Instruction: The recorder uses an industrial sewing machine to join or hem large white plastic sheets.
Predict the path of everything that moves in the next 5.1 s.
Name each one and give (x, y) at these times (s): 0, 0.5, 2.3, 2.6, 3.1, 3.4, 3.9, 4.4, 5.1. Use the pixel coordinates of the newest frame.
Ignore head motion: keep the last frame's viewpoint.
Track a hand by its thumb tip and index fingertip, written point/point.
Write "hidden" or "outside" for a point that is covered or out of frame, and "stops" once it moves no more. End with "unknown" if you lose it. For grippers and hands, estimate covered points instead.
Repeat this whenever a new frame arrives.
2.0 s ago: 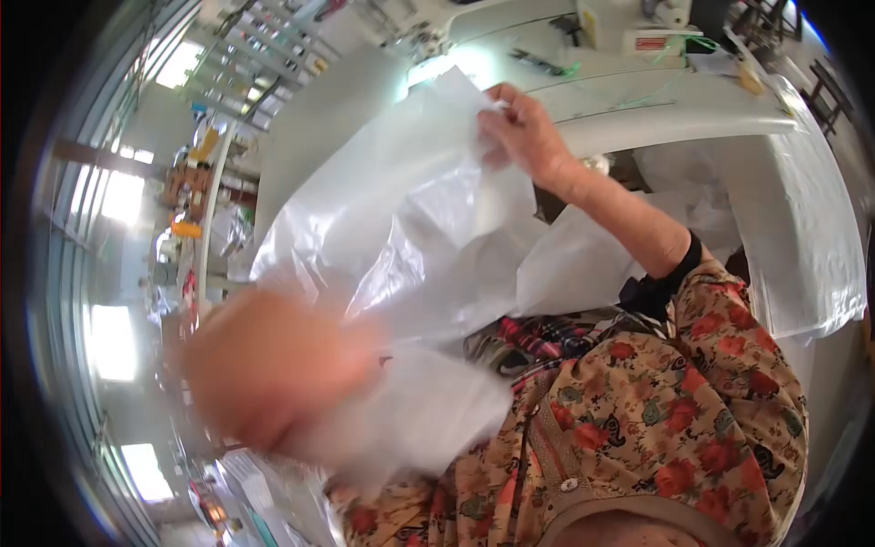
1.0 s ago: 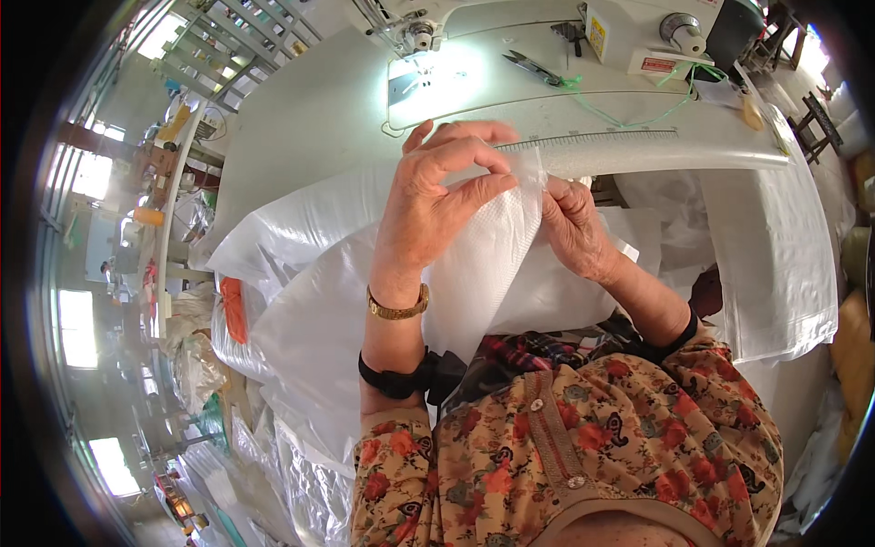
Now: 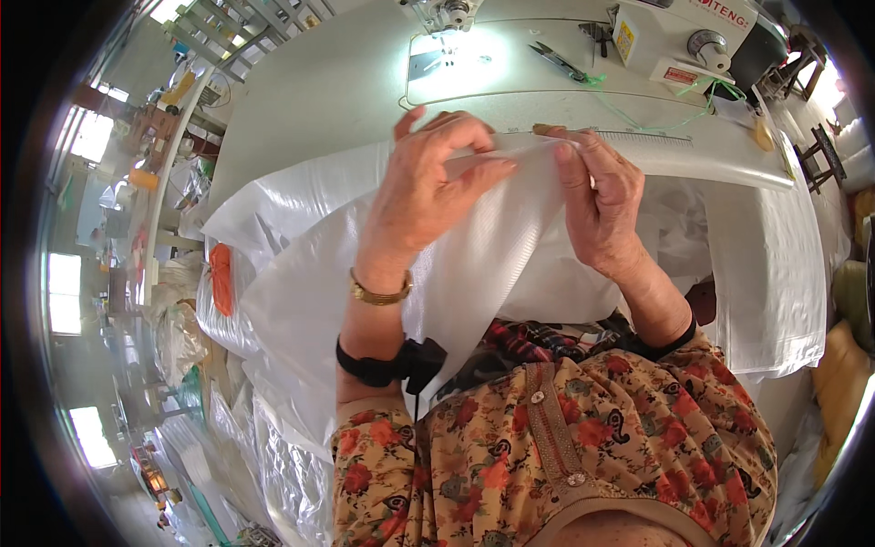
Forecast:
large white plastic sheet: (458, 260) (435, 247) (417, 219) (408, 237) (405, 235) (432, 259) (445, 257) (432, 271) (433, 246)
left hand: (501, 162)/(476, 157) (439, 116)/(432, 83) (266, 66)/(257, 88) (257, 97)/(248, 103) (300, 77)/(309, 91) (414, 124)/(408, 144) (454, 120)/(433, 145) (465, 118)/(432, 156) (478, 107)/(458, 125)
right hand: (554, 147)/(547, 131) (538, 102)/(535, 95) (508, 194)/(537, 193) (499, 171)/(507, 134) (499, 267)/(496, 255) (512, 255)/(512, 221) (469, 147)/(486, 176) (503, 198)/(486, 128) (485, 133)/(479, 158)

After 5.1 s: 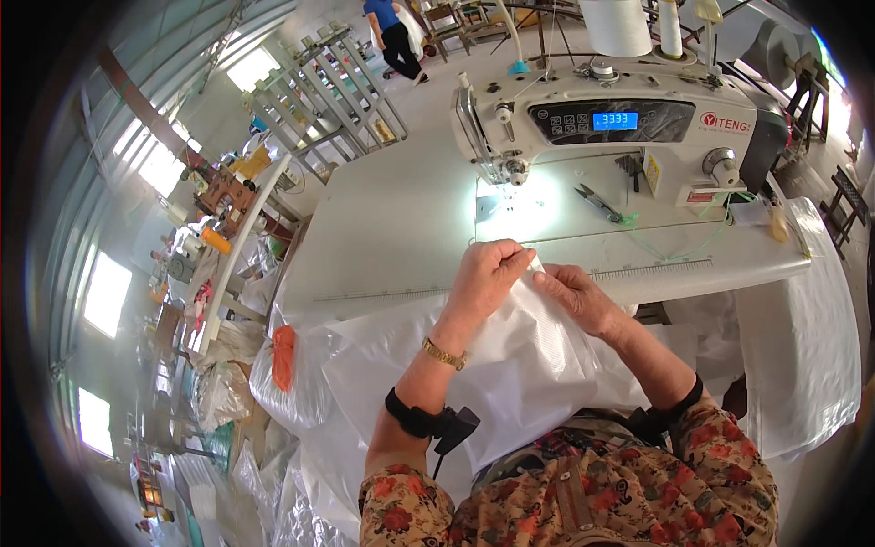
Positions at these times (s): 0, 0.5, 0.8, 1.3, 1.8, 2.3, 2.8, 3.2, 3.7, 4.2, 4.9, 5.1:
large white plastic sheet: (492, 362) (483, 328) (488, 325) (495, 315) (453, 329) (461, 340) (465, 333) (465, 328) (425, 326) (418, 322) (414, 325) (421, 321)
left hand: (530, 253)/(514, 267) (517, 195)/(518, 208) (516, 198)/(517, 210) (517, 213)/(509, 210) (497, 212)/(500, 212) (517, 269)/(509, 235) (517, 262)/(510, 231) (513, 249)/(510, 219) (516, 250)/(512, 223) (513, 250)/(508, 226) (512, 241)/(508, 227) (502, 234)/(504, 217)
right hand: (535, 276)/(530, 292) (537, 242)/(533, 199) (544, 251)/(533, 206) (533, 224)/(526, 222) (526, 232)/(521, 225) (524, 236)/(526, 229) (524, 239)/(520, 227) (519, 226)/(523, 221) stops

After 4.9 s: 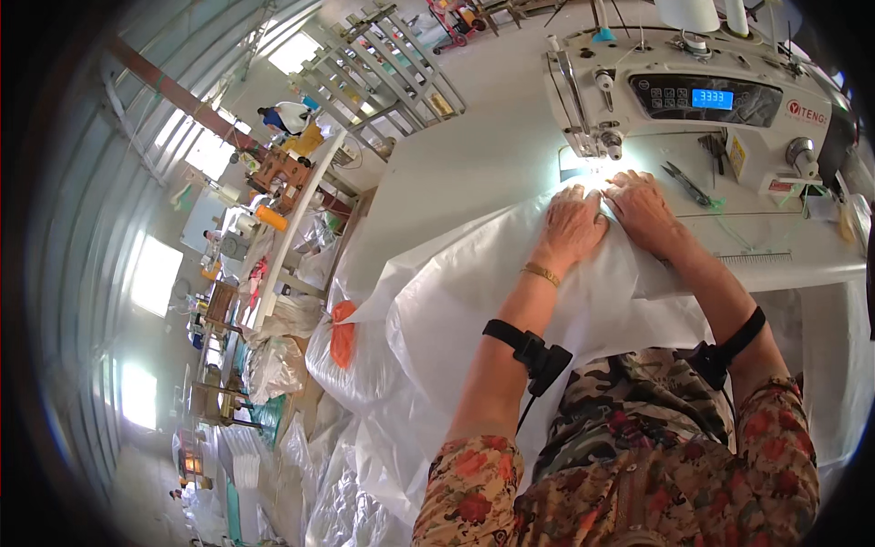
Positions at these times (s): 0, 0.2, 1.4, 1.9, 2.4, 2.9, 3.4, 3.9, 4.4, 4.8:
large white plastic sheet: (492, 301) (500, 296) (489, 302) (495, 293) (500, 310) (490, 341) (492, 346) (495, 354) (483, 346) (506, 341)
left hand: (598, 214)/(592, 200) (586, 207)/(588, 189) (594, 207)/(592, 205) (593, 202)/(593, 201) (587, 259)/(573, 224) (539, 418)/(533, 414) (339, 459)/(365, 434) (376, 510)/(290, 421) (303, 446)/(295, 396) (436, 417)/(426, 416)
right hand: (611, 201)/(613, 197) (608, 204)/(608, 197) (613, 158)/(617, 158) (615, 159)/(613, 156) (614, 186)/(610, 173) (617, 325)/(617, 302) (581, 363)/(588, 356) (514, 435)/(499, 436) (476, 413)/(456, 403) (539, 507)/(534, 505)

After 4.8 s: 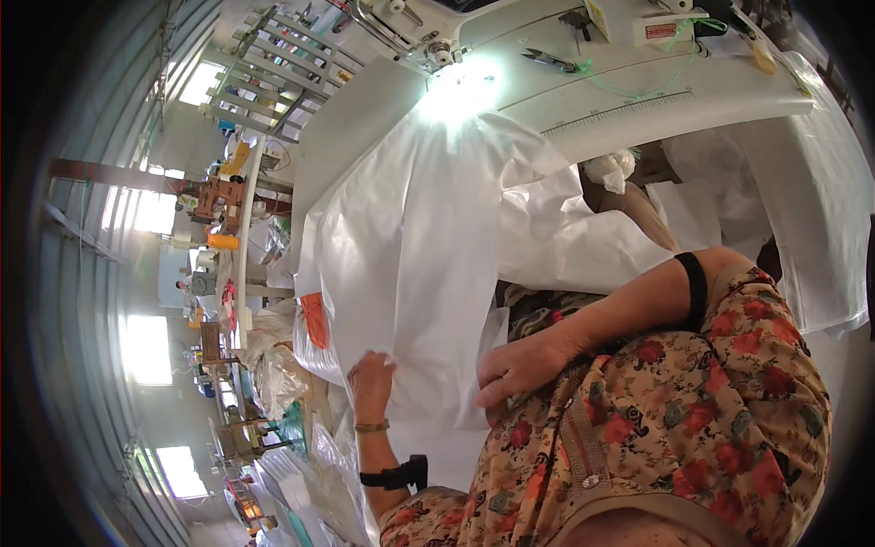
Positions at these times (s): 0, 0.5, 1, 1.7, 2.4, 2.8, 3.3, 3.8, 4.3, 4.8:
large white plastic sheet: (424, 267) (433, 268) (433, 274) (455, 268) (460, 260) (442, 272) (439, 278) (428, 274) (402, 272) (416, 281)
left hand: (396, 361)/(389, 363) (455, 312)/(454, 315) (425, 309)/(415, 314) (484, 310)/(493, 322) (427, 303)/(436, 300) (492, 305)/(491, 315) (508, 312)/(501, 320) (398, 297)/(401, 299) (464, 334)/(466, 329) (495, 330)/(496, 325)
right hand: (484, 417)/(492, 419) (476, 348)/(487, 340) (484, 275)/(486, 283) (506, 361)/(509, 349) (563, 202)/(574, 186) (555, 318)/(555, 307) (537, 379)/(535, 362) (492, 313)/(458, 260) (467, 324)/(442, 309) (468, 104)/(473, 99)

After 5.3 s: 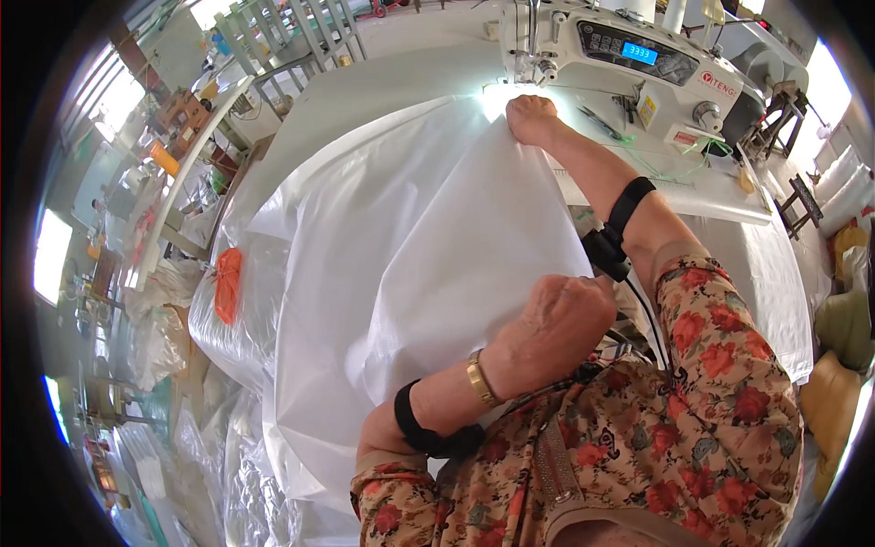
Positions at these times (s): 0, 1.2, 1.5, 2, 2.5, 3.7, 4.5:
large white plastic sheet: (417, 260) (423, 230) (418, 230) (425, 212) (403, 220) (408, 255) (432, 215)
left hand: (576, 315)/(583, 302) (540, 256)/(544, 251) (553, 253)/(548, 251) (551, 243)/(544, 244) (530, 181)/(524, 181) (492, 441)/(482, 431) (506, 353)/(502, 346)
right hand: (523, 123)/(521, 121) (518, 131)/(517, 131) (530, 141)/(532, 142) (529, 177)/(524, 170) (506, 124)/(508, 129) (568, 174)/(556, 156) (599, 247)/(568, 199)

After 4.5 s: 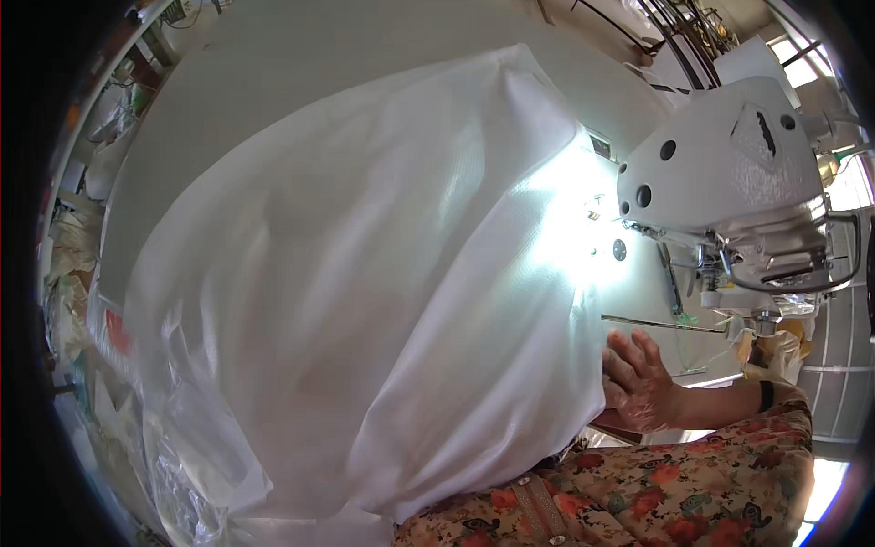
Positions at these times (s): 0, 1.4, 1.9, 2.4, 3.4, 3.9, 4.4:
large white plastic sheet: (376, 301) (332, 365) (419, 462) (401, 465) (482, 494) (480, 503) (496, 516)
left hand: (437, 421)/(433, 409) (371, 459)/(366, 459) outside outside outside outside (454, 535)/(435, 529)
right hand: (589, 419)/(585, 372) (460, 368)/(456, 350) (532, 406)/(531, 388) outside outside (593, 325)/(537, 310) outside

